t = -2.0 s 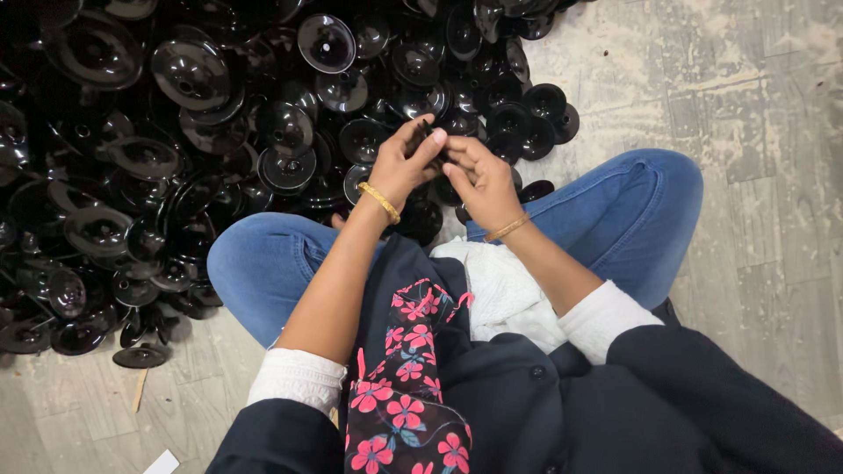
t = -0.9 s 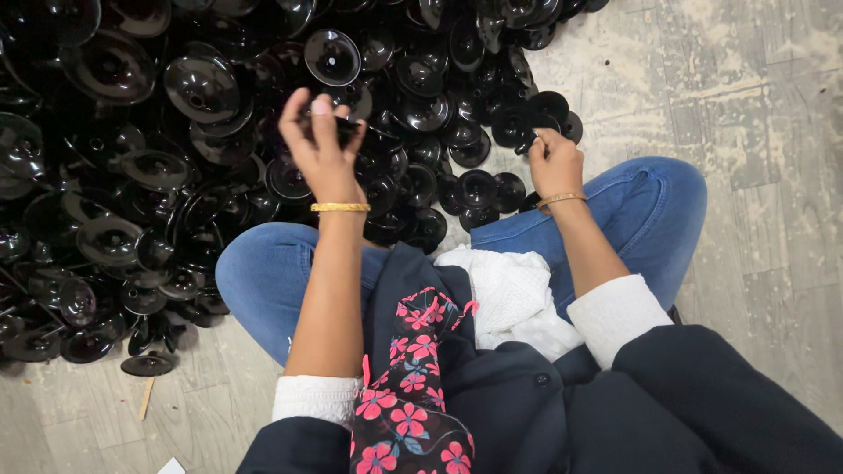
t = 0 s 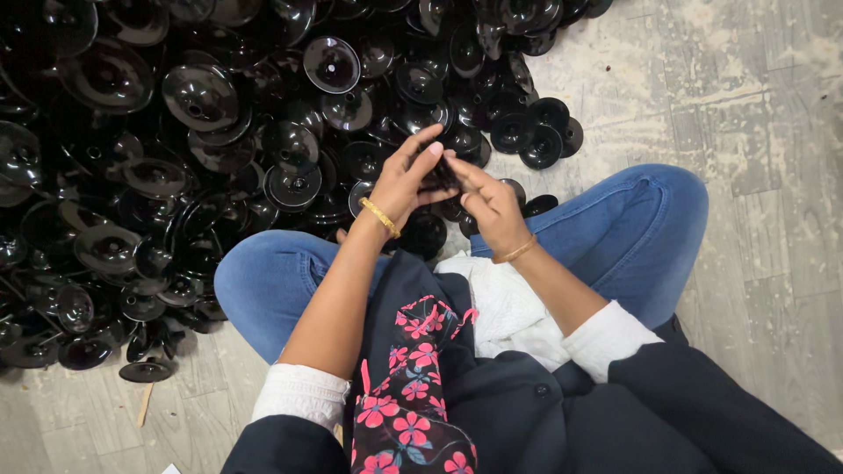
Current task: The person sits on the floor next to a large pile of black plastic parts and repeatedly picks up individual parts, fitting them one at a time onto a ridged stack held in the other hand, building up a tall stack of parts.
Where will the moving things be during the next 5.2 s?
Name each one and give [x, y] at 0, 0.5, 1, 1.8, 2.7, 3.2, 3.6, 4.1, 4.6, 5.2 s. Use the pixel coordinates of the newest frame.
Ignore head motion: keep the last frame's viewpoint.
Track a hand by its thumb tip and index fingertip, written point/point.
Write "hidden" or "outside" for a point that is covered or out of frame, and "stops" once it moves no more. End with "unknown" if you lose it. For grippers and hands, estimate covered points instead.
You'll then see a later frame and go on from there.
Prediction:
ridged stack of black plastic discs: [429, 165] [429, 158] [434, 164] [441, 163] [445, 164] [439, 158] [445, 160] [449, 163] [448, 155] [453, 153]
small glossy black disc: [569, 136] [569, 136] [569, 136] [569, 136] [569, 136] [569, 136] [569, 136] [569, 136] [543, 124] [475, 139]
small glossy black disc: [548, 116] [548, 116] [548, 116] [548, 116] [548, 116] [534, 110] [465, 149] hidden hidden hidden
small glossy black disc: [511, 132] [525, 112] [499, 142] [457, 167] hidden hidden hidden hidden hidden hidden
small glossy black disc: [540, 146] [540, 146] [540, 146] [540, 146] [462, 157] hidden hidden hidden hidden hidden
left hand: [436, 149]/[441, 131] [439, 153]/[433, 127] [452, 168]/[445, 137] [455, 168]/[448, 133] [454, 170]/[449, 127] [452, 166]/[444, 123] [451, 165]/[445, 124] [457, 170]/[453, 129] [452, 165]/[445, 124] [444, 157]/[446, 126]
right hand: [468, 195]/[451, 156] [514, 134]/[513, 117] [512, 148]/[511, 135] [470, 188]/[467, 171] [482, 186]/[467, 157] [531, 125]/[531, 108] [486, 165]/[479, 150] [502, 162]/[490, 146] [530, 130]/[544, 110] [498, 163]/[483, 139]

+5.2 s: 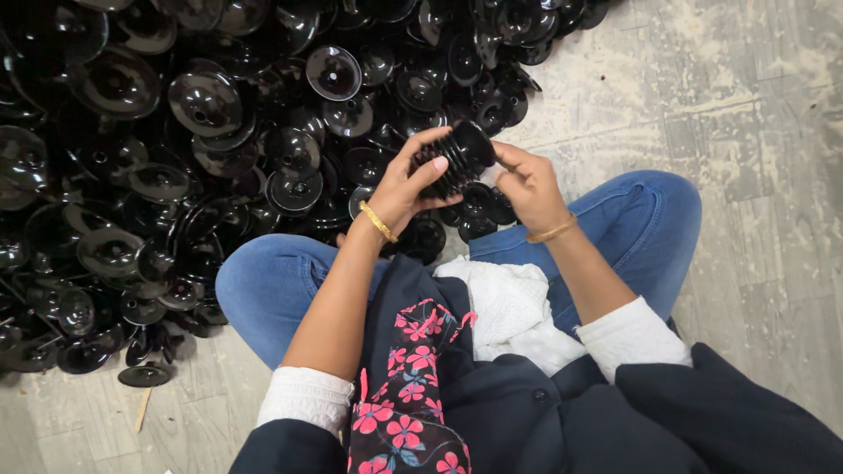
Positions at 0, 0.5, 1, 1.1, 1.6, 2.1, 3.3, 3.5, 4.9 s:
ridged stack of black plastic discs: [452, 159] [446, 160] [445, 159] [446, 159] [455, 164] [454, 161] [444, 146] [457, 155] outside
small glossy black disc: hidden hidden [511, 192] [513, 174] [478, 150] [480, 143] hidden hidden hidden
small glossy black disc: hidden hidden hidden hidden hidden hidden [481, 156] [485, 139] hidden
left hand: [442, 163]/[445, 133] [439, 160]/[440, 129] [441, 159]/[438, 126] [442, 160]/[439, 128] [450, 168]/[452, 141] [449, 165]/[451, 136] [439, 153]/[428, 125] [444, 158]/[445, 135] [441, 168]/[449, 154]
right hand: [496, 170]/[481, 145] [491, 189]/[466, 148] [502, 205]/[508, 189] [501, 182]/[502, 169] [497, 175]/[486, 93] [498, 170]/[524, 81] [487, 169]/[491, 157] [498, 148]/[493, 132] [652, 64]/[739, 54]

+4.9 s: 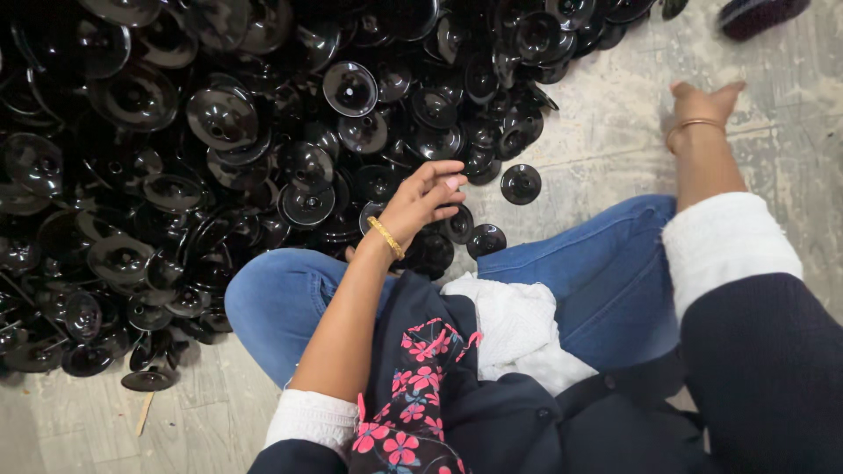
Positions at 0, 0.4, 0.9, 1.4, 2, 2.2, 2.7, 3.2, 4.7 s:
ridged stack of black plastic discs: hidden hidden hidden [435, 172] [450, 181] [434, 171] [452, 191] [463, 192] [453, 184]
small glossy black disc: [523, 118] [526, 111] [482, 167] hidden hidden hidden hidden hidden hidden
small glossy black disc: [520, 183] [520, 183] [520, 183] [520, 183] [520, 183] [520, 183] [520, 183] [520, 183] [465, 197]
small glossy black disc: hidden hidden hidden [476, 173] [476, 173] [477, 170] [486, 182] [484, 190] hidden
left hand: [451, 181]/[459, 166] [452, 182]/[459, 168] [458, 182]/[451, 153] [457, 184]/[444, 141] [463, 186]/[456, 150] [450, 172]/[442, 138] [472, 198]/[466, 151] [483, 215]/[466, 139] [467, 193]/[460, 150]
right hand: [667, 83]/[755, 76] [507, 122]/[526, 77] [491, 172]/[490, 160] [497, 205]/[508, 193] [486, 218]/[468, 186] [473, 170]/[478, 135] [498, 173]/[498, 154] [486, 172]/[485, 174] [484, 211]/[472, 182]

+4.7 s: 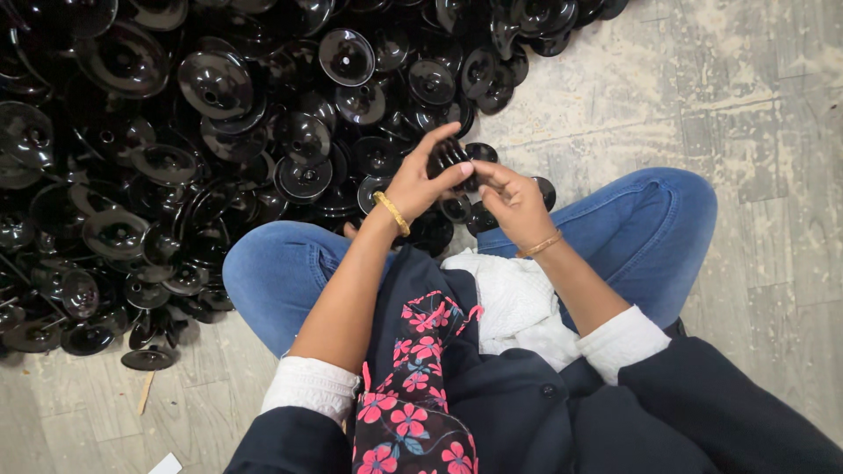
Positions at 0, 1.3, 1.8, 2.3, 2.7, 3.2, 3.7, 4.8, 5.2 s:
ridged stack of black plastic discs: [452, 163] [452, 160] [444, 155] [447, 159] [451, 161] [449, 159] [453, 162] [436, 148] [437, 151]
small glossy black disc: hidden [509, 138] [503, 151] [499, 144] [502, 162] [485, 169] [477, 159] hidden hidden
left hand: [466, 171]/[459, 128] [467, 170]/[455, 123] [461, 162]/[446, 125] [467, 169]/[453, 128] [469, 174]/[457, 132] [469, 175]/[456, 131] [471, 178]/[457, 131] [456, 161]/[433, 116] [458, 163]/[434, 116]
right hand: [483, 190]/[471, 161] [490, 161]/[490, 144] [500, 151]/[506, 123] [506, 150]/[514, 135] [502, 167]/[515, 155] [485, 197]/[488, 181] [489, 186]/[490, 159] [456, 199]/[466, 151] [449, 195]/[462, 150]

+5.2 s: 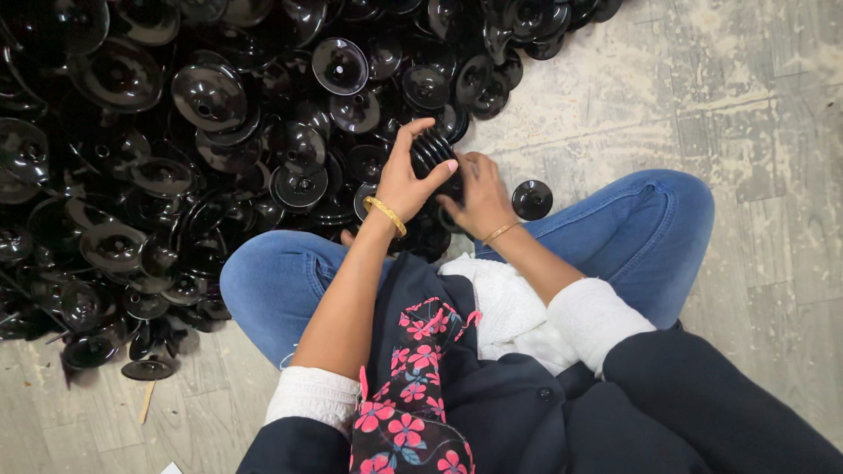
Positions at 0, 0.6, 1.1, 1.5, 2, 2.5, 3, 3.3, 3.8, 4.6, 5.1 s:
ridged stack of black plastic discs: [433, 155] [449, 167] [444, 159] [445, 161] [450, 165] [448, 172] [447, 172] [445, 169] [426, 155] stops
small glossy black disc: [454, 198] [496, 148] [487, 143] [493, 137] [474, 155] [474, 162] [482, 163] [486, 165] [717, 166] hidden hidden
small glossy black disc: [531, 200] [531, 200] [531, 200] [531, 200] [531, 200] [531, 200] [531, 200] [531, 200] [531, 200] [518, 194] [512, 192]
left hand: [454, 167]/[430, 121] [469, 184]/[458, 135] [462, 174]/[452, 129] [463, 175]/[453, 129] [462, 180]/[456, 130] [455, 176]/[461, 138] [456, 174]/[462, 139] [459, 170]/[461, 141] [444, 150]/[429, 126] [455, 171]/[437, 125] [452, 164]/[432, 130]
right hand: [447, 198]/[459, 153] [507, 144]/[492, 127] [501, 133]/[492, 130] [516, 130]/[505, 127] [479, 171]/[476, 150] [476, 187]/[474, 157] [490, 165]/[494, 128] [503, 161]/[505, 138] [735, 173]/[748, 167] [516, 193]/[512, 167] [520, 187]/[520, 165]

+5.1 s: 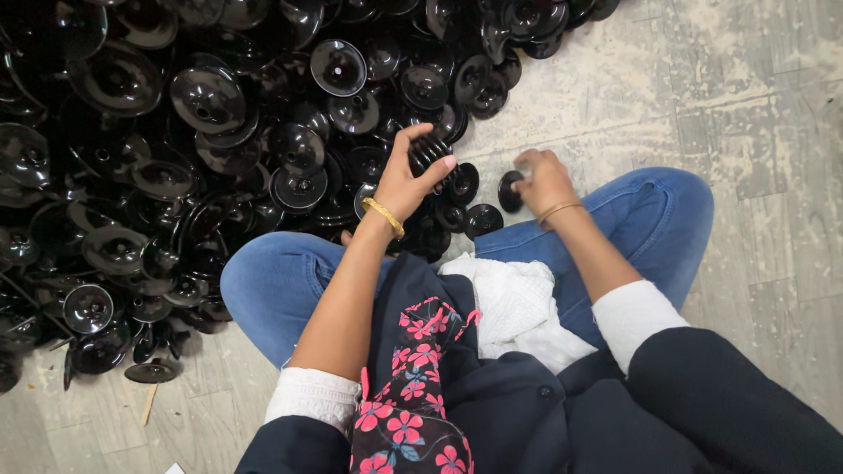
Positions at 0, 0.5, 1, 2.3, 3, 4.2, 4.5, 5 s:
ridged stack of black plastic discs: [429, 157] [429, 158] [409, 137] [442, 154] [446, 155] [451, 168] [453, 172] [449, 164]
small glossy black disc: [511, 191] [474, 192] hidden hidden hidden hidden hidden hidden
small glossy black disc: hidden hidden hidden [483, 151] [466, 149] [477, 158] [483, 160] [509, 138]
left hand: [451, 163]/[431, 131] [450, 165]/[430, 132] [422, 135]/[398, 99] [457, 164]/[435, 123] [461, 164]/[442, 120] [464, 171]/[452, 143] [468, 177]/[458, 147] [464, 168]/[452, 138]
right hand: [520, 186]/[519, 164] [499, 196]/[477, 171] [437, 247]/[402, 230] [493, 160]/[498, 148] [479, 164]/[475, 140] [497, 170]/[491, 156] [500, 171]/[497, 155] [511, 151]/[516, 140]

